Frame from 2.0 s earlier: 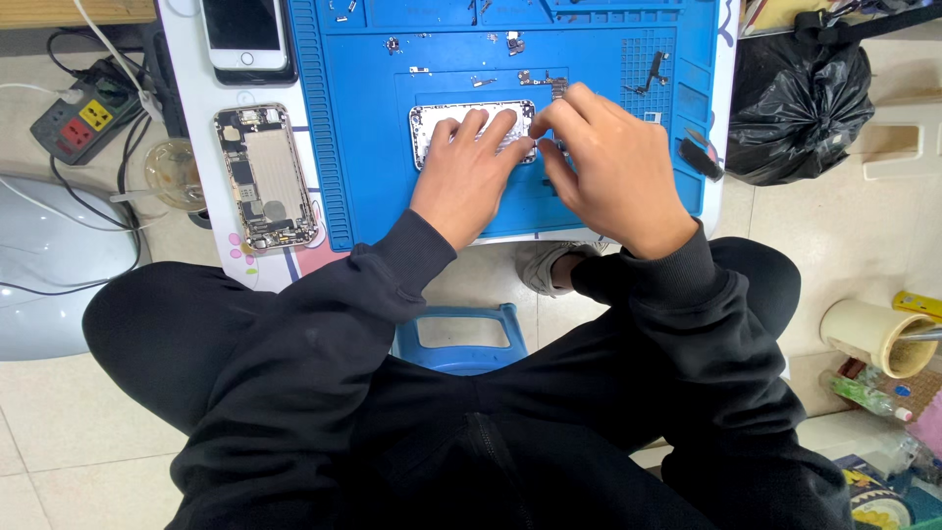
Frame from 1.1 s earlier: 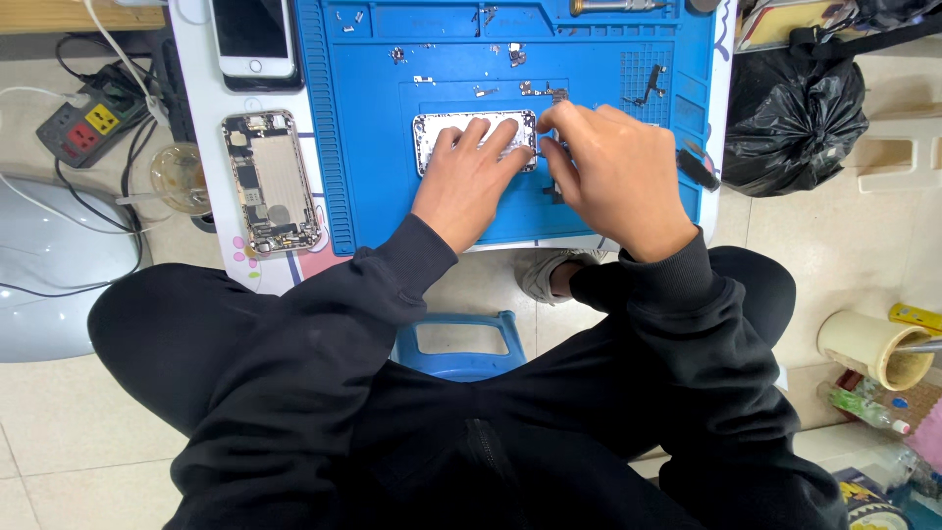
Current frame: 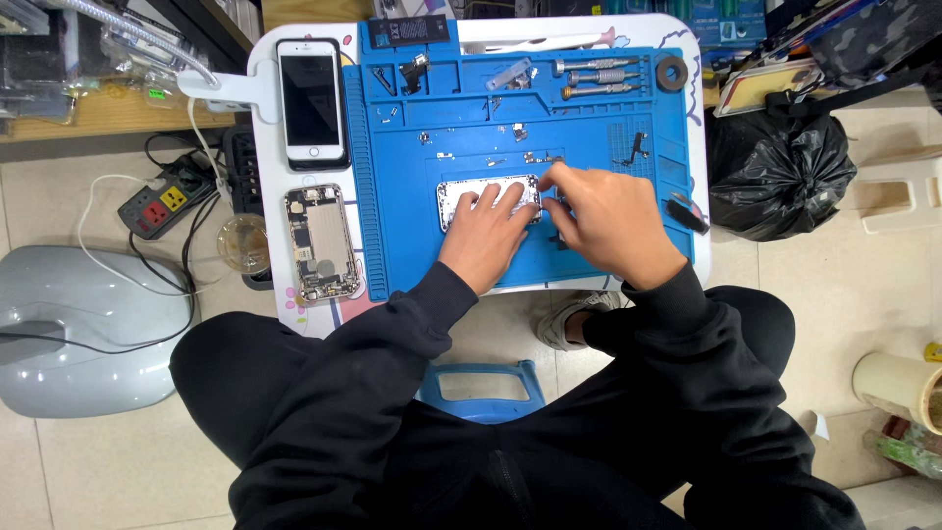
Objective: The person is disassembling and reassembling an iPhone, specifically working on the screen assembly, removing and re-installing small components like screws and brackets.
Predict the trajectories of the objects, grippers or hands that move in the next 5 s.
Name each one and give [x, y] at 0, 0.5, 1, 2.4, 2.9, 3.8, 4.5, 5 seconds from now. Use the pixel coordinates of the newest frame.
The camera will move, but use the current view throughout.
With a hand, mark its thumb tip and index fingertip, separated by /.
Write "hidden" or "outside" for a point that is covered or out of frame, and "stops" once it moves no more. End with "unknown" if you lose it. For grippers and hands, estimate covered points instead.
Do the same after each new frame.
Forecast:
right hand: [551, 195]/[549, 186] [557, 204]/[562, 199] stops

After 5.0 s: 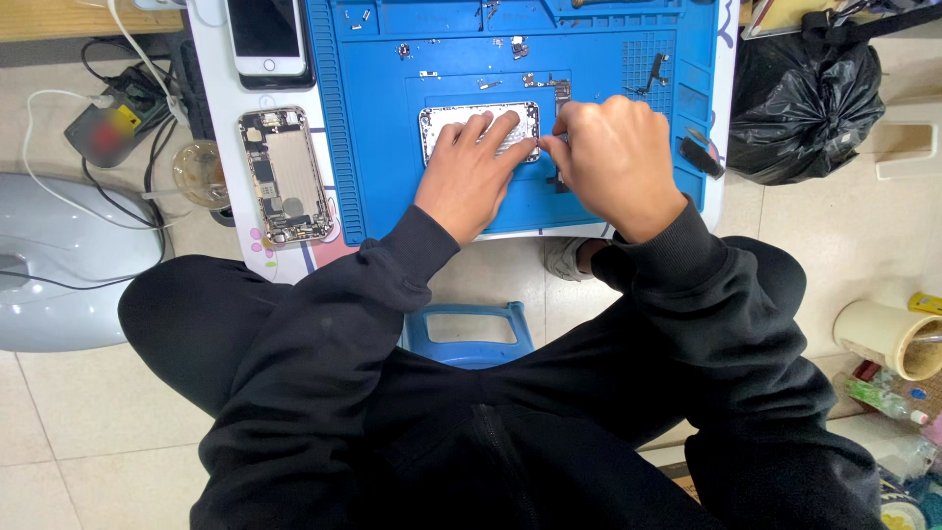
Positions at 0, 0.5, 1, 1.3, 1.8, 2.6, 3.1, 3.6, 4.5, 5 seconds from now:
blue precision screwdriver: hidden [581, 137] [631, 116] [628, 113] [686, 62] [762, 42] [622, 87] [613, 91] [614, 91] [606, 93]
left hand: [506, 169]/[529, 144] [515, 168]/[531, 142] [514, 167]/[522, 148] [509, 167]/[527, 144] [508, 164]/[523, 147] [508, 174]/[525, 138] [464, 133]/[468, 106] [430, 134]/[439, 112] [435, 126]/[437, 117] [432, 104]/[449, 121]
right hand: [543, 145]/[568, 138] [560, 130]/[572, 128] [608, 100]/[618, 104] [604, 100]/[614, 104] [659, 57]/[670, 60] outside/[758, 11] [602, 100]/[622, 89] [609, 103]/[618, 82] [615, 100]/[637, 105] [622, 105]/[637, 106]

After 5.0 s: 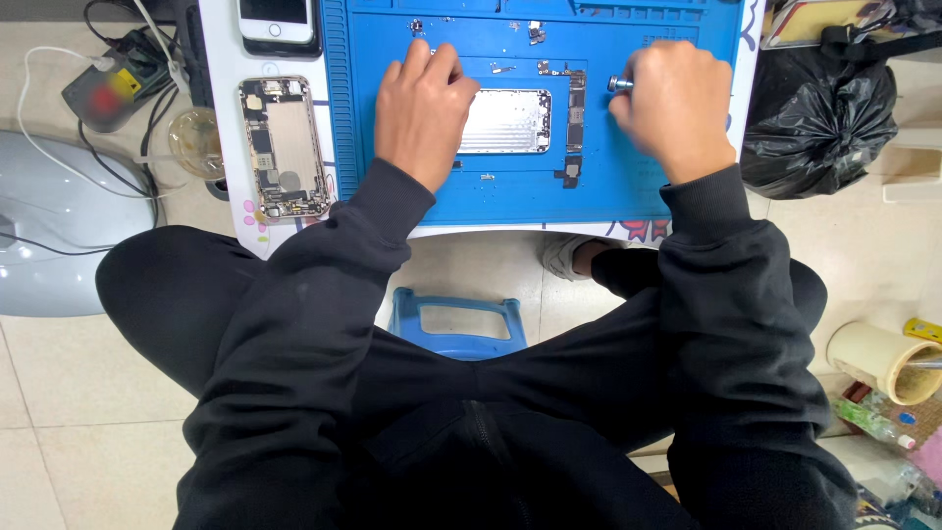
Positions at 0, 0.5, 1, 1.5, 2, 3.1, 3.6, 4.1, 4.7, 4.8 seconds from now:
blue precision screwdriver: [621, 85] [615, 88] [614, 86] [602, 86] [559, 124] [697, 56] [639, 77] [625, 77] [611, 79] [590, 83]
left hand: [441, 83]/[458, 101] [442, 82]/[459, 93] [450, 75]/[463, 88] [450, 75]/[463, 84] [500, 85]/[512, 94] [502, 78]/[509, 90] [503, 85]/[516, 93] [495, 80]/[508, 94] [402, 111]/[391, 113] [401, 116]/[391, 118]
right hand: [636, 100]/[652, 102] [628, 95]/[642, 91] [630, 98]/[646, 96] [600, 98]/[609, 91] [535, 100]/[538, 100] [681, 53]/[676, 54] [631, 87]/[631, 75] [630, 86]/[629, 73] [615, 91]/[610, 76] [594, 95]/[581, 80]

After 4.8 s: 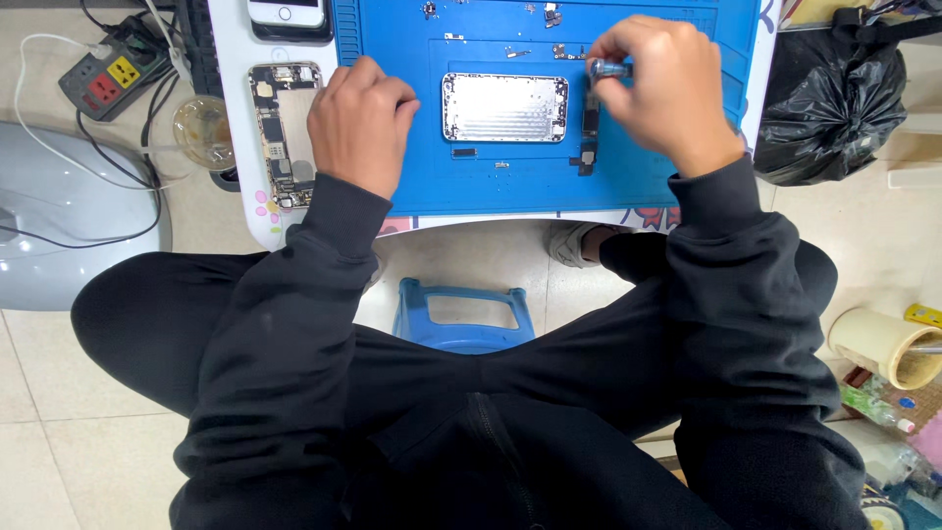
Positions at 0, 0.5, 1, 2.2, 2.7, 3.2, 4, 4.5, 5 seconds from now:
blue precision screwdriver: [611, 69] [531, 102] [528, 108] [521, 106] [524, 100] [529, 95] stops
left hand: [416, 104]/[406, 106] [411, 112]/[405, 108] [479, 119]/[473, 117] [478, 107]/[487, 90] [481, 105]/[487, 88] stops
right hand: [615, 82]/[602, 66] [528, 75]/[520, 83] [546, 90]/[518, 89] [532, 91]/[516, 94] [524, 87]/[517, 87] [528, 93]/[514, 84] [528, 90]/[513, 84] [529, 95]/[514, 85] [534, 93]/[516, 84]

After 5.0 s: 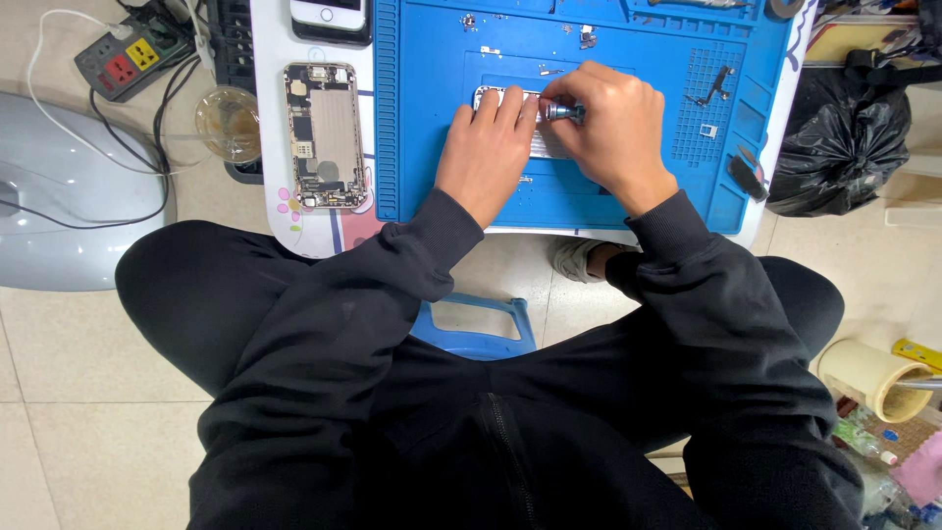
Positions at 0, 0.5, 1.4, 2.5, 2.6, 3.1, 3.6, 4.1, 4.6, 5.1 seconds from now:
blue precision screwdriver: [562, 110] [575, 104] [581, 98] [578, 102] [577, 103] [575, 103] [586, 95] [609, 83] [565, 116] [559, 122]
right hand: [567, 111]/[550, 101] [576, 111]/[557, 97] [578, 101]/[560, 94] [570, 104]/[557, 98] [569, 103]/[556, 97] [571, 108]/[555, 97] [579, 96]/[565, 91] [594, 81]/[586, 74] [570, 114]/[549, 102] [563, 121]/[546, 109]

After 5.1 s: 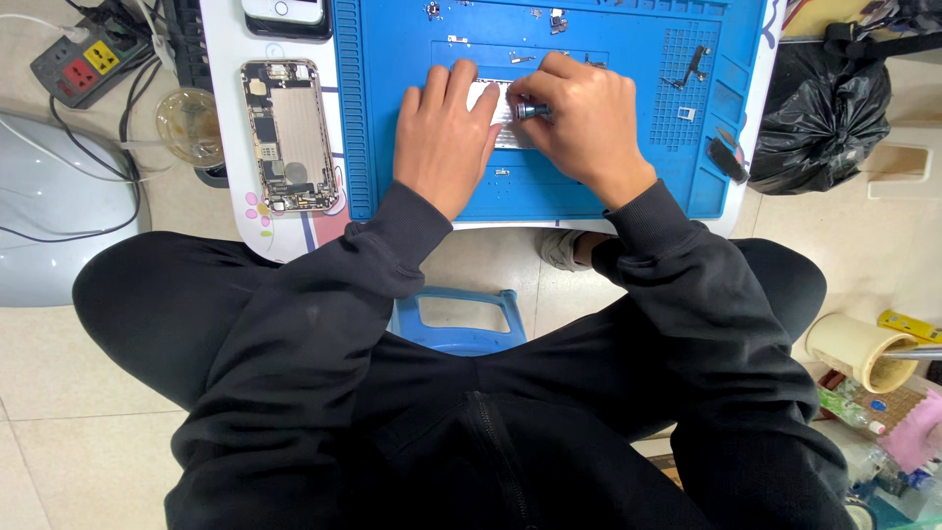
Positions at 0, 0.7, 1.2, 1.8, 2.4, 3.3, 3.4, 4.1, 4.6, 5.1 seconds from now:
blue precision screwdriver: [533, 110] [537, 106] [528, 102] [520, 103] [527, 93] [566, 61] [597, 54] [570, 60] stops
right hand: [537, 109]/[518, 97] [536, 107]/[518, 92] [526, 107]/[520, 89] [518, 93]/[517, 89] [528, 102]/[526, 83] [536, 47]/[536, 63] [573, 38]/[553, 51] [536, 47]/[538, 67] [527, 52]/[532, 70] [527, 51]/[534, 72]

